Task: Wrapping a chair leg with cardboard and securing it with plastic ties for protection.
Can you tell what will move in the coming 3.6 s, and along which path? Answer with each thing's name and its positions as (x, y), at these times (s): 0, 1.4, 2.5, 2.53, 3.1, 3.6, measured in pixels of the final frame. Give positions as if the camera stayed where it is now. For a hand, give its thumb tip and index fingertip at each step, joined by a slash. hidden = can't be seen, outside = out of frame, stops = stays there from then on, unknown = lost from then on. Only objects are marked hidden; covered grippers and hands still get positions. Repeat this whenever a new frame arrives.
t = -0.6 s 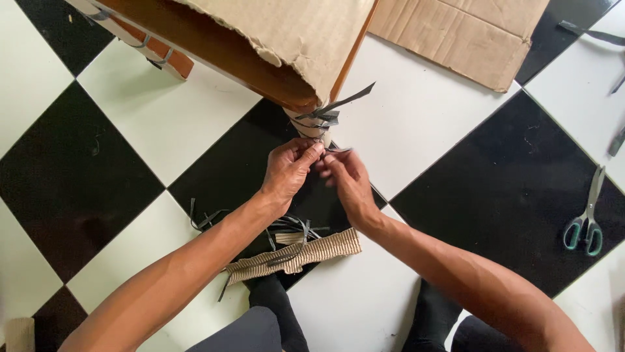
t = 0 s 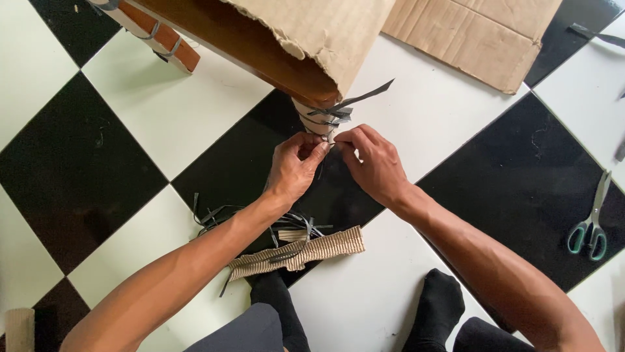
left hand: (328, 146)/(323, 145) (319, 140)/(319, 149) (324, 145)/(318, 145) (323, 145)/(316, 145) (265, 184)/(262, 179) (274, 198)/(270, 183)
right hand: (339, 144)/(335, 140) (328, 143)/(327, 140) (346, 125)/(345, 134) (348, 124)/(347, 133) (373, 148)/(375, 152) (348, 173)/(349, 173)

